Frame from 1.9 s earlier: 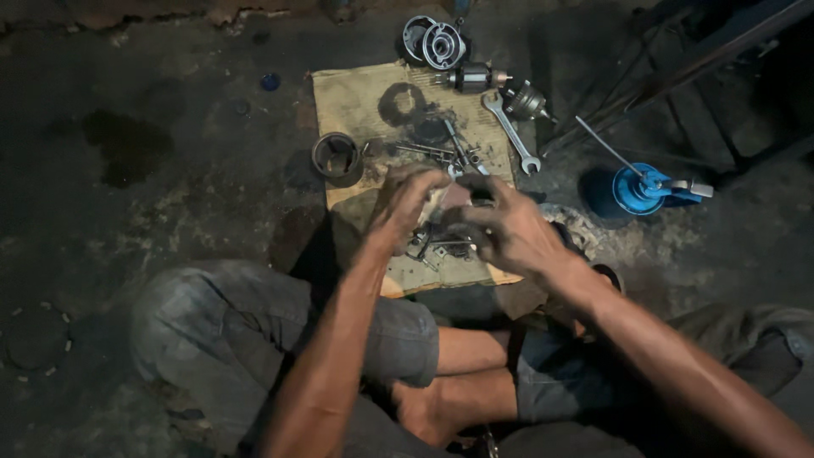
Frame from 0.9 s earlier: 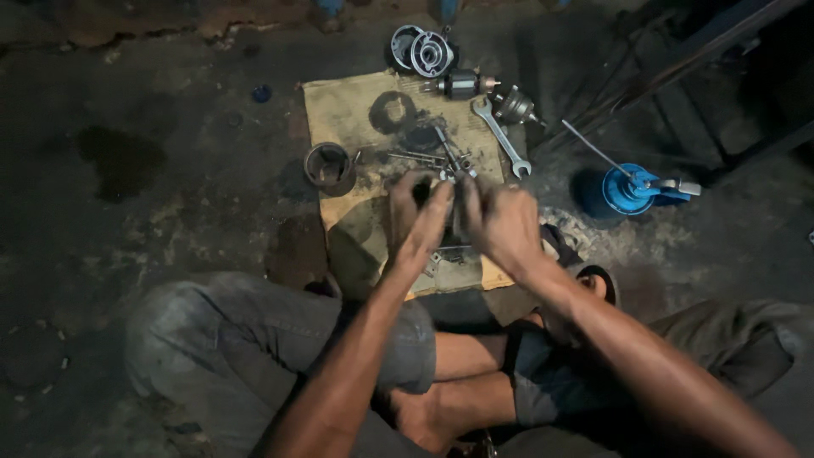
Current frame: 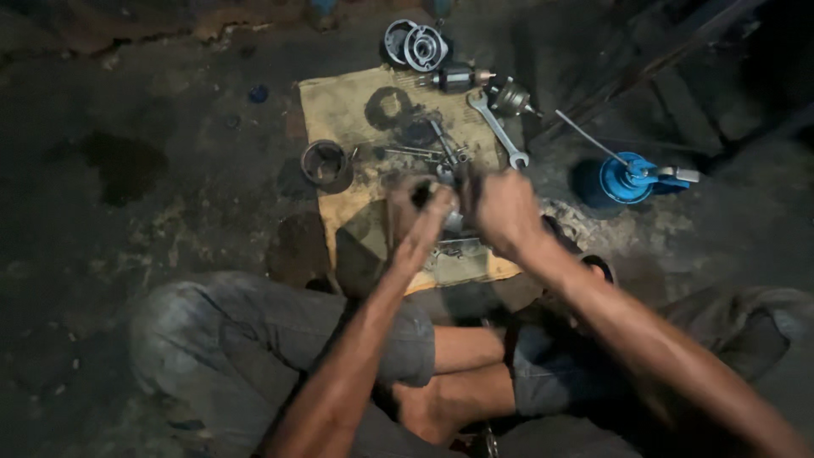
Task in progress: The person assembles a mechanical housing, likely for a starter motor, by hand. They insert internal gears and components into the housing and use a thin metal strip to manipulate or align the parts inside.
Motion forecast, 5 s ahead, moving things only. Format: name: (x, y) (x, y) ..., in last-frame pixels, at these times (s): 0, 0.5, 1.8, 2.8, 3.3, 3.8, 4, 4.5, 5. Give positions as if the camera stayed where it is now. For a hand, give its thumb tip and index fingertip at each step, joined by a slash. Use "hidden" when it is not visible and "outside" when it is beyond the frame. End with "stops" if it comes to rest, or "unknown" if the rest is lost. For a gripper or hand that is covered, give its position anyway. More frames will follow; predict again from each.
silver starter motor housing: (452, 216) (437, 210) (438, 196) (435, 206) (435, 209) (439, 210) (440, 205) (438, 212) (431, 217)
small piece of sandpaper: (463, 191) hidden (465, 188) hidden hidden hidden hidden (455, 184) (441, 188)
left hand: (429, 201)/(443, 185) (431, 183)/(423, 183) (432, 173)/(435, 172) (434, 172)/(418, 175) (434, 175)/(413, 177) (432, 178)/(425, 193) (433, 179)/(405, 177) (428, 172)/(437, 178) (422, 170)/(438, 185)
right hand: (459, 177)/(469, 179) (461, 188)/(466, 186) (471, 161)/(468, 189) (461, 260)/(445, 164) (456, 258)/(450, 166) (462, 250)/(457, 164) (469, 245)/(450, 158) (450, 242)/(455, 160) (446, 247)/(443, 186)

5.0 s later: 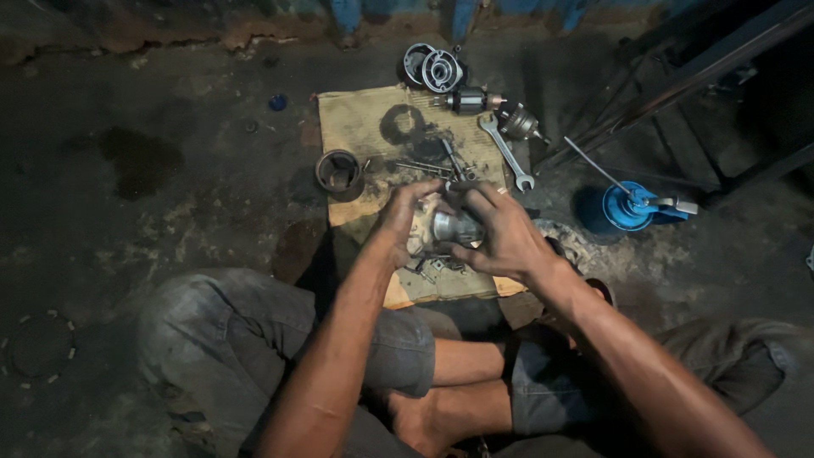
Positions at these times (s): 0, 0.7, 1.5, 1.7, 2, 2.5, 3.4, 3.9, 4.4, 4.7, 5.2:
small piece of sandpaper: (453, 197) (457, 203) (483, 199) (469, 197) (458, 202) (452, 205) (452, 224) (450, 219) (449, 214) (448, 210) hidden
left hand: (435, 180)/(449, 195) (434, 193)/(446, 202) (426, 177)/(438, 185) (434, 182)/(445, 190) (431, 185)/(441, 192) (436, 187)/(445, 201) (438, 194)/(450, 210) (440, 197)/(449, 204) (436, 195)/(447, 202) (434, 192)/(448, 203) (425, 181)/(436, 188)
right hand: (455, 254)/(455, 196) (448, 251)/(451, 205) (488, 203)/(481, 188) (476, 199)/(467, 184) (447, 255)/(452, 206) (451, 255)/(448, 205) (468, 267)/(457, 250) (450, 251)/(453, 225) (455, 259)/(453, 218) (456, 254)/(450, 212) (446, 248)/(457, 190)

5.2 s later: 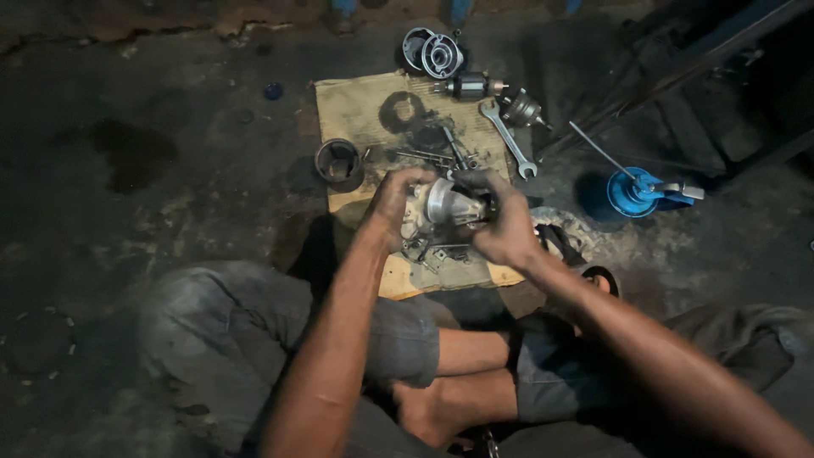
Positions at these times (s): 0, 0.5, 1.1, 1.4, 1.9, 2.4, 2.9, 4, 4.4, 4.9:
silver starter motor housing: (441, 205) (455, 194) (452, 201) (442, 209) (432, 214) (428, 217) (434, 219) (450, 215) (451, 218) (455, 220)
left hand: (425, 169)/(436, 177) (436, 176)/(446, 162) (435, 162)/(445, 150) (426, 173)/(447, 186) (427, 172)/(440, 180) (434, 178)/(449, 191) (424, 185)/(438, 191) (428, 188)/(431, 200) (433, 189)/(417, 202) (434, 186)/(435, 205)
right hand: (447, 237)/(458, 178) (450, 223)/(464, 171) (449, 230)/(459, 171) (455, 229)/(442, 192) (445, 235)/(438, 197) (467, 235)/(447, 221) (478, 232)/(459, 228) (465, 175)/(478, 180) stops

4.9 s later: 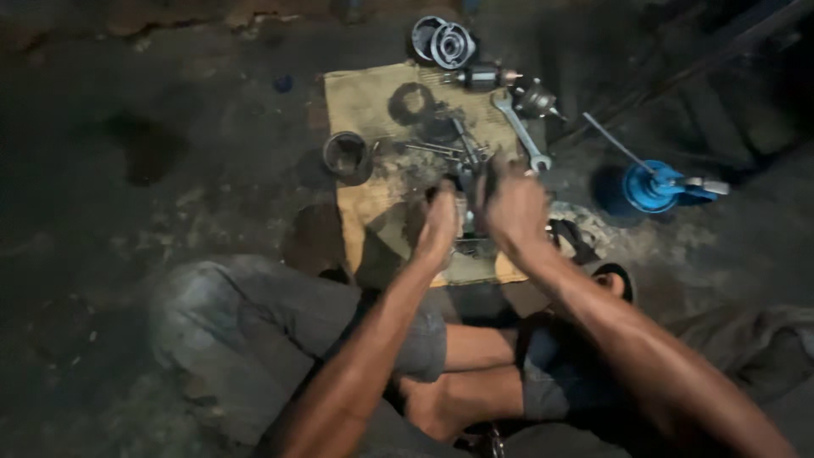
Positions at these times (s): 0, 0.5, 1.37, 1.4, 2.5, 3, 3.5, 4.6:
small piece of sandpaper: (480, 188) (474, 181) hidden hidden (468, 200) (474, 184) stops
left hand: (443, 179)/(444, 199) (443, 178)/(441, 186) (437, 177)/(447, 187) (432, 174)/(443, 182) (431, 184)/(446, 203) (432, 183)/(442, 189) (437, 166)/(459, 189) (450, 182)/(464, 180)
right hand: (476, 176)/(488, 171) (476, 175)/(487, 165) (511, 150)/(516, 147) (514, 149)/(519, 146) (471, 183)/(480, 179) (482, 177)/(489, 165) (486, 158)/(491, 168) (490, 182)/(496, 164)

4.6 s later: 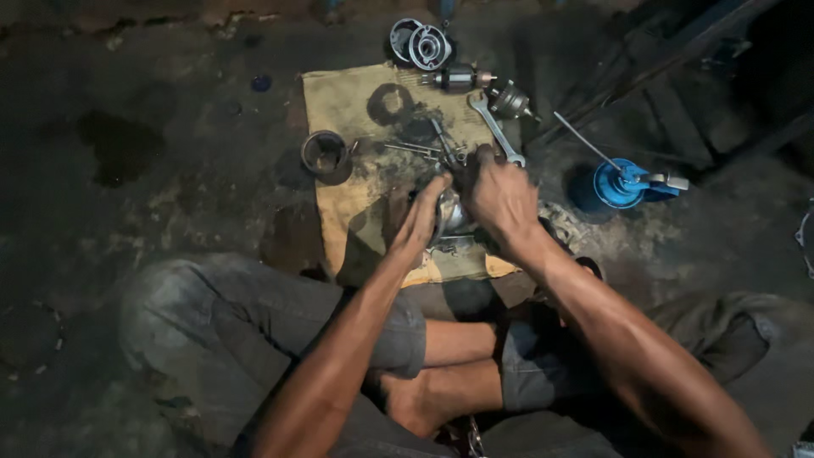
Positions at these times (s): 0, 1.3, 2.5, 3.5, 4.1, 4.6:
silver starter motor housing: (449, 214) (444, 203) (447, 205) (437, 203) (425, 205) (423, 213)
small piece of sandpaper: (466, 181) (502, 170) (455, 184) (479, 173) hidden hidden
left hand: (437, 182)/(450, 180) (415, 161)/(449, 188) (445, 173)/(455, 183) (418, 166)/(437, 175) (413, 165)/(430, 173) (413, 167)/(427, 176)
right hand: (476, 181)/(481, 163) (508, 141)/(510, 153) (452, 175)/(466, 166) (487, 156)/(486, 155) (450, 234)/(434, 180) (457, 244)/(429, 184)

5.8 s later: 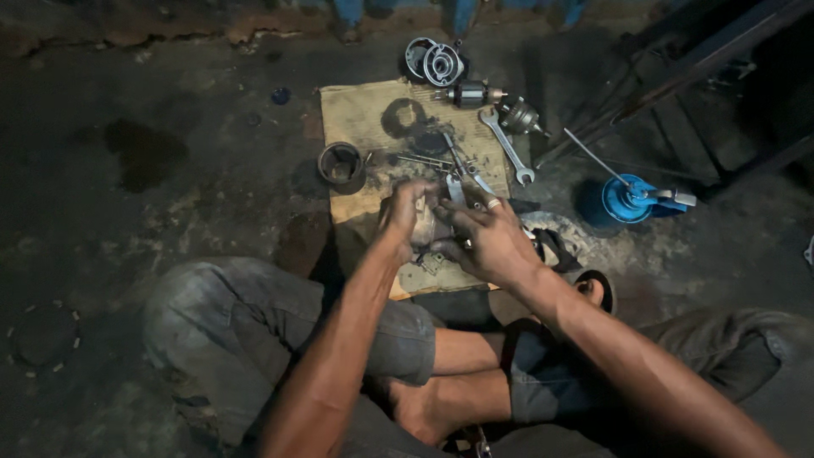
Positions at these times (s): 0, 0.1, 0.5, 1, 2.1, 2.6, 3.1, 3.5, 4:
silver starter motor housing: (429, 224) (435, 225) (439, 223) (445, 228) (442, 220) (452, 214) (445, 217) (438, 235) (437, 232)
small piece of sandpaper: (440, 216) (446, 224) (450, 227) (455, 230) (462, 210) (473, 193) hidden hidden hidden
left hand: (428, 183)/(438, 192) (439, 188)/(449, 201) (442, 195)/(445, 208) (442, 203)/(437, 213) (442, 187)/(458, 197) (452, 180)/(467, 188) (432, 180)/(437, 175) (435, 183)/(449, 189) (438, 189)/(445, 195)
right hand: (440, 247)/(439, 207) (446, 241)/(447, 208) (461, 233)/(455, 216) (463, 243)/(459, 212) (461, 222)/(457, 195) (474, 192)/(472, 186) (436, 237)/(448, 193) (439, 252)/(435, 222) (443, 252)/(442, 229)

